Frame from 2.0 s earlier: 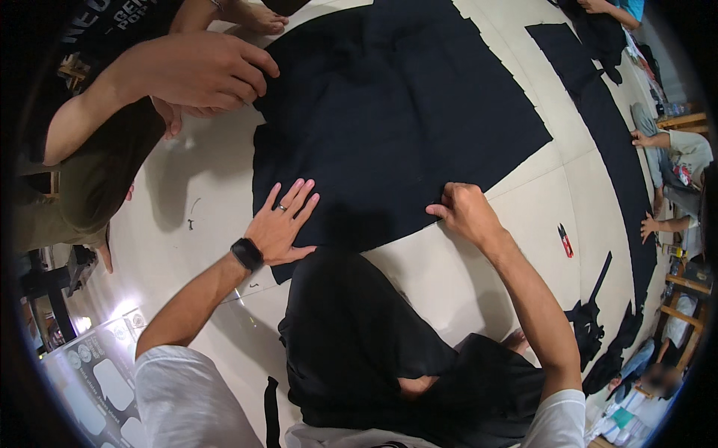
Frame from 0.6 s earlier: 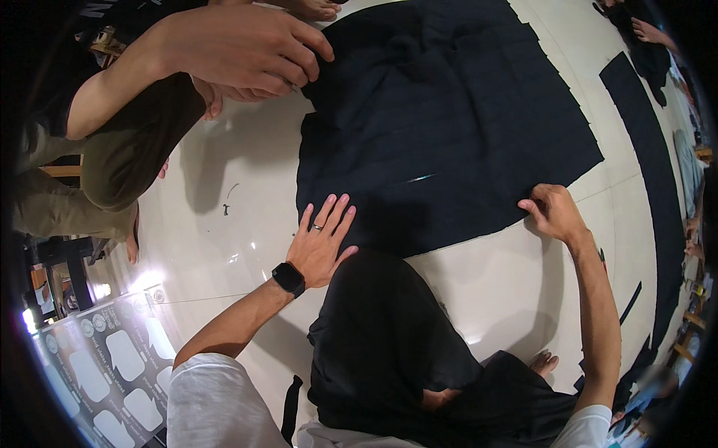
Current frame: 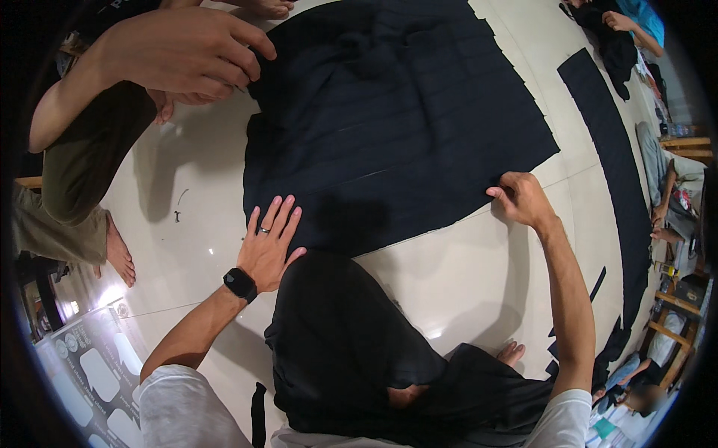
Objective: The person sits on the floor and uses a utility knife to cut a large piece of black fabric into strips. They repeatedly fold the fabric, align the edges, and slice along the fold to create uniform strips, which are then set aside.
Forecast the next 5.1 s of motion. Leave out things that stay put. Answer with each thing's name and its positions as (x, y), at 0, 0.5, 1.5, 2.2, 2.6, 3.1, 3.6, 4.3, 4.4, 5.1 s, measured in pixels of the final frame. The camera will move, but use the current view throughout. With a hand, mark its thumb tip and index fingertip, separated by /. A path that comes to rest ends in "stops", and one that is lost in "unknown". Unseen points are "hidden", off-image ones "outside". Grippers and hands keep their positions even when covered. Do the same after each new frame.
right hand: (487, 191)/(508, 195) (500, 187)/(516, 191) (519, 196)/(518, 212) (452, 209)/(475, 218) (457, 203)/(482, 220) (468, 197)/(492, 217) (487, 191)/(507, 210) (510, 182)/(526, 204) (512, 182)/(528, 203) (460, 177)/(457, 181)

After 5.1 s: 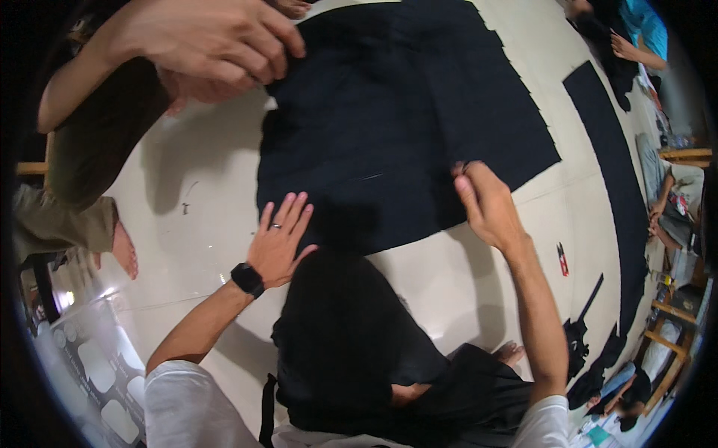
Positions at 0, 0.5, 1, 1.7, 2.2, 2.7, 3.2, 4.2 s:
large black fabric panel: (398, 132) (397, 128) (400, 129) (394, 130) (401, 129) (400, 135) (401, 134) (419, 129)
left hand: (314, 248)/(308, 205) (287, 271)/(275, 230) (297, 267)/(285, 218) (297, 270)/(285, 220) (308, 256)/(303, 216) unknown
right hand: (472, 182)/(468, 185) (446, 213)/(474, 215) (461, 205)/(484, 224) (478, 197)/(505, 214) (473, 200)/(494, 220) (479, 198)/(504, 219) (498, 193)/(520, 214) (674, 216)/(668, 229)

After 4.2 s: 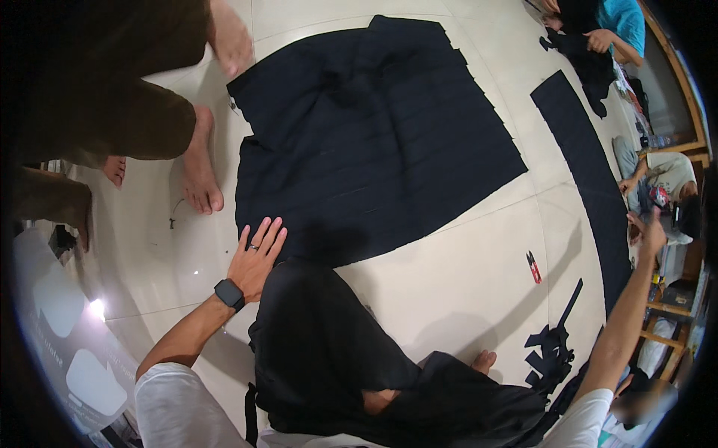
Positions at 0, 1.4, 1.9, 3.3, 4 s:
large black fabric panel: (370, 148) (405, 173) stops
wad of black thread: hidden (518, 332) (530, 320) (496, 329) (536, 408)
left hand: (278, 270)/(276, 232) (504, 315)/(504, 309) (530, 330)/(522, 313) (490, 336)/(491, 325) (461, 282)/(456, 272)
right hand: (640, 205)/(635, 218) (507, 385)/(510, 361) (540, 360)/(566, 331) (501, 340)/(506, 328) (537, 411)/(538, 409)

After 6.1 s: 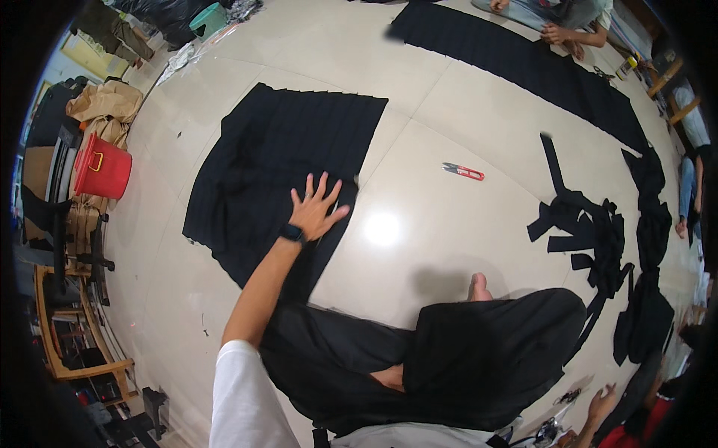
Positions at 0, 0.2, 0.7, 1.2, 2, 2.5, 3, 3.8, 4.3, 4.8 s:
large black fabric panel: (280, 179) (283, 177) (282, 183) (284, 178) (280, 168) (268, 180) (265, 204) (265, 204) (265, 204) (277, 202)
small blue and black tool: hidden hidden hidden hidden hidden hidden hidden (260, 322) (219, 297) (214, 299)
left hand: (347, 211)/(337, 184) (361, 152)/(346, 139) (320, 267)/(302, 208) (326, 247)/(311, 208) (328, 238)/(304, 206) (265, 255)/(241, 231) (280, 297)/(278, 292) (265, 318)/(266, 305) (212, 292)/(211, 290) (218, 274)/(205, 265)
right hand: (602, 392)/(614, 382) (639, 290)/(642, 279) (395, 272)/(387, 239) (411, 278)/(419, 268) unknown

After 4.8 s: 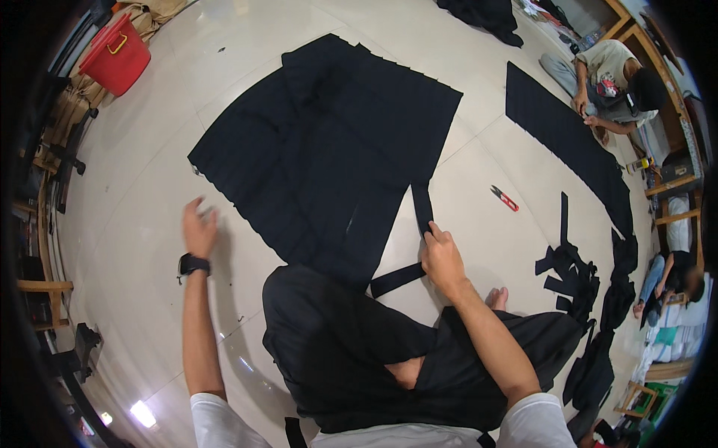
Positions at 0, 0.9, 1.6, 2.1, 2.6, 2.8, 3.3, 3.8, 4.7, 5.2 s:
large black fabric panel: (331, 157) (357, 163) (358, 162) (356, 163) (356, 162) (356, 161) (377, 150) (412, 145) (419, 147) (362, 143)
left hand: (217, 211)/(206, 196) (432, 212)/(427, 203) (435, 212)/(437, 197) (434, 218)/(441, 190) (436, 218)/(442, 190) unknown
right hand: (429, 251)/(429, 239) (441, 218)/(442, 213) (443, 210)/(444, 206) (445, 214)/(447, 213) (447, 214)/(449, 212) (451, 207)/(450, 209) (452, 232)/(447, 231) (431, 195)/(425, 199) (431, 212)/(425, 220) (437, 217)/(438, 223)

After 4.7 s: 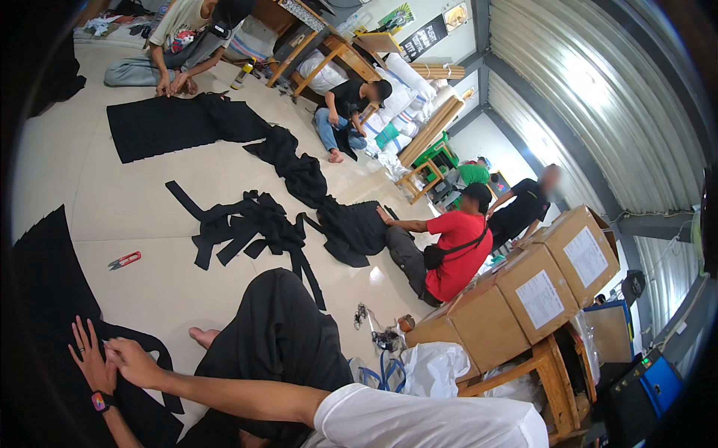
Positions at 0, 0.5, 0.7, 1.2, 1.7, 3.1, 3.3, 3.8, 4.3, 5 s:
red thread snips: (125, 261) (125, 261) (125, 261) (125, 261) (125, 261) (125, 261) (125, 261) (139, 266) (127, 336) (135, 350)
left hand: (105, 351)/(86, 322) (113, 349)/(91, 319) (106, 347)/(92, 321) (78, 262)/(66, 243) (75, 255)/(63, 237) (114, 339)/(100, 330) (82, 322)/(84, 313) (106, 341)/(104, 345) (102, 339)/(103, 339) (100, 337)/(102, 336)
right hand: (108, 347)/(114, 356) (118, 336)/(124, 337) (113, 335)/(121, 336) (119, 346)/(131, 349) (158, 386)/(169, 387) (95, 319)/(96, 312) (72, 314)/(74, 311) (149, 270)/(145, 262) (128, 331)/(128, 324) (136, 351)/(143, 351)

